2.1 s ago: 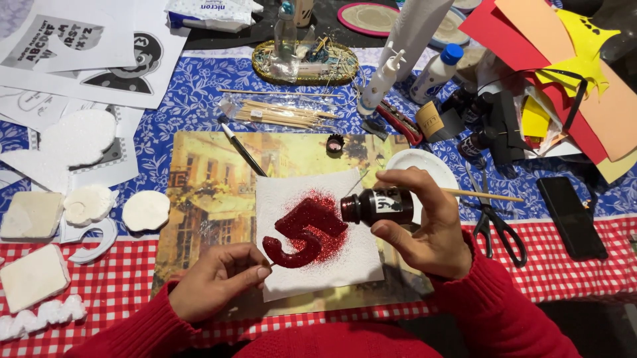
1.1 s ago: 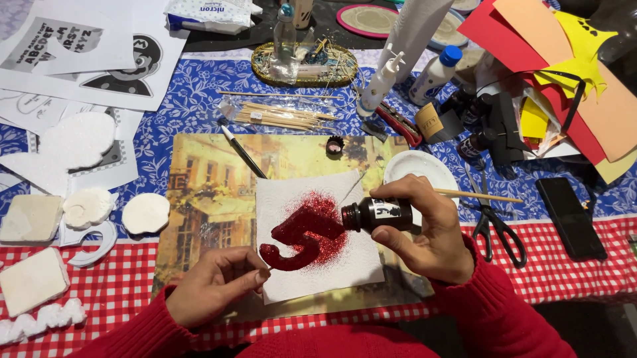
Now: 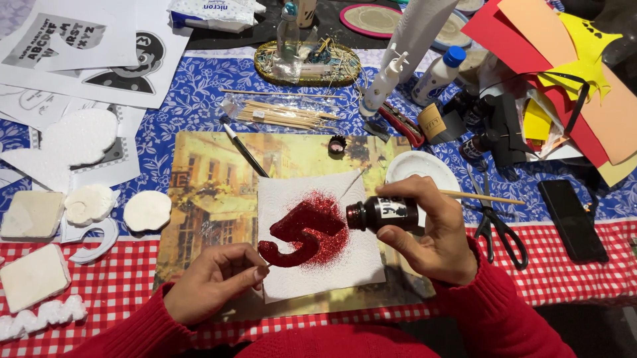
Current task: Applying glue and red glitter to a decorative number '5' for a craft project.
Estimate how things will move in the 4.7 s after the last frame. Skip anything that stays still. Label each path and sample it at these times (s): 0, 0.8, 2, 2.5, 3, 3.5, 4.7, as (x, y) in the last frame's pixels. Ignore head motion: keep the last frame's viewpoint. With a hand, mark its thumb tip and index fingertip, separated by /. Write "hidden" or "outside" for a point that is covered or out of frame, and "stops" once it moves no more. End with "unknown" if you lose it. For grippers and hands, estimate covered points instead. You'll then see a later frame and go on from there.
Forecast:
red glitter number 5 on a wooden skewer: (301, 234) (300, 233) (306, 240) (306, 238) (312, 224) (311, 234) (311, 220)
small dark glitter bottle with a label: (384, 214) (386, 210) (390, 221) (384, 212) (376, 215) (361, 221) (388, 220)
left hand: (262, 272)/(263, 278) (260, 271)/(262, 273) (263, 265)/(263, 267) (266, 268)/(267, 271) (280, 268)/(275, 275) (282, 269)/(276, 277) (282, 259)/(283, 266)
right hand: (376, 235)/(383, 190) (381, 227)/(386, 188) (386, 244)/(396, 193) (383, 232)/(388, 188) (373, 238)/(379, 191) (350, 245)/(360, 197) (388, 235)/(396, 194)

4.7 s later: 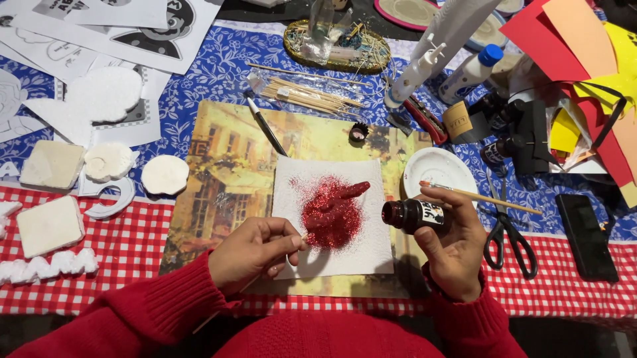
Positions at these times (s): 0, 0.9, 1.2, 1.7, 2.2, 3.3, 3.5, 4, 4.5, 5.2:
red glitter number 5 on a wooden skewer: (333, 206) (341, 201) (342, 199) (345, 200) (345, 199) (343, 200) (342, 199) (348, 203) (352, 205) (344, 219)
small dark glitter bottle with a label: (417, 216) (386, 222) (376, 219) (376, 225) (384, 221) (401, 228) (405, 226) (432, 221) (445, 227) (398, 215)
left hand: (300, 242)/(300, 249) (304, 235)/(311, 249) (307, 234)/(315, 247) (308, 234)/(315, 247) (306, 234)/(314, 246) (309, 234)/(310, 242) (308, 232)/(309, 241) (303, 233)/(309, 244) (304, 235)/(310, 246) (307, 248)/(310, 256)
right hand: (417, 230)/(427, 190) (376, 243)/(392, 194) (365, 238)/(377, 197) (365, 240)/(377, 202) (371, 241)/(381, 202) (397, 244)/(402, 209) (401, 242)/(406, 207) (436, 250)/(446, 202) (434, 248)/(466, 210) (389, 238)/(405, 195)

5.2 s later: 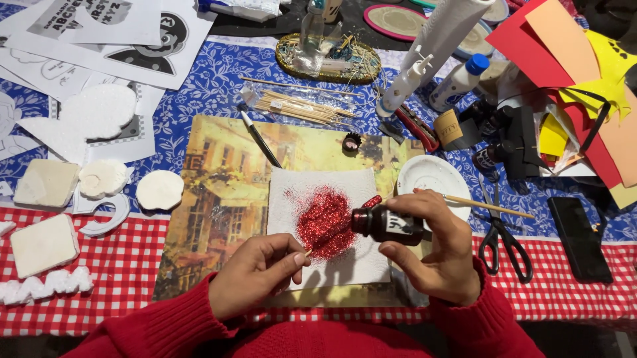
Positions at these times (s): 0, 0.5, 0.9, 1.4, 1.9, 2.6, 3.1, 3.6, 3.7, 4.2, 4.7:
red glitter number 5 on a wooden skewer: (338, 228) (334, 233) (333, 233) (334, 233) (332, 218) (328, 203) (334, 210) (331, 214) (330, 213) (333, 205) (333, 197)
small dark glitter bottle with a label: (390, 224) (380, 219) (377, 219) (381, 218) (415, 250) (416, 256) (421, 259) (421, 258) (422, 258) (415, 246) (409, 232)
left hand: (302, 258)/(305, 266) (300, 258)/(305, 270) (299, 259)/(303, 270) (298, 258)/(300, 270) (298, 256)/(298, 266) (288, 234)/(286, 230) (277, 219)/(283, 212) (277, 229)/(285, 223) (274, 231)/(281, 225) (286, 239)/(287, 238) (290, 237)/(294, 236)
right hand: (382, 246)/(396, 203) (374, 238)/(382, 198) (371, 240)/(378, 195) (377, 234)/(385, 194) (404, 268)/(417, 233) (404, 273)/(420, 243) (411, 273)/(425, 244) (412, 272)/(427, 244) (412, 273)/(427, 245) (403, 258)/(419, 232) (430, 245)/(451, 227)

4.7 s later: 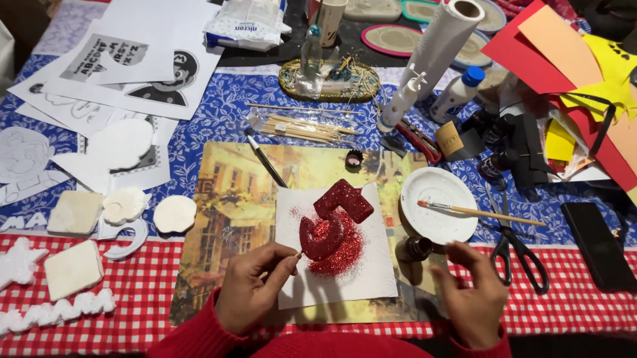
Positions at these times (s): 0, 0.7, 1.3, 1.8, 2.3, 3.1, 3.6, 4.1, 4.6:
red glitter number 5 on a wooden skewer: (332, 221) (333, 224) (324, 241) (330, 248) (331, 249) (330, 248) (330, 248) (329, 248) (331, 238)
small dark glitter bottle with a label: (413, 250) (413, 250) (414, 254) (414, 259) (383, 247) (374, 247) (374, 249) (386, 243) (426, 269)
left hand: (292, 262)/(297, 261) (291, 259)/(290, 253) (281, 278)/(286, 275) (287, 284)/(291, 283) (291, 285)/(294, 287) (292, 284)/(294, 284) (293, 284)/(295, 284) (292, 284)/(295, 284) (284, 269)/(288, 255)
right hand: (436, 264)/(456, 245) (511, 247)/(506, 251) (402, 266)/(421, 239) (403, 285)/(426, 231) (374, 272)/(380, 222) (369, 271)/(363, 226) (369, 273)/(363, 229) (380, 267)/(381, 224) (427, 285)/(432, 255)

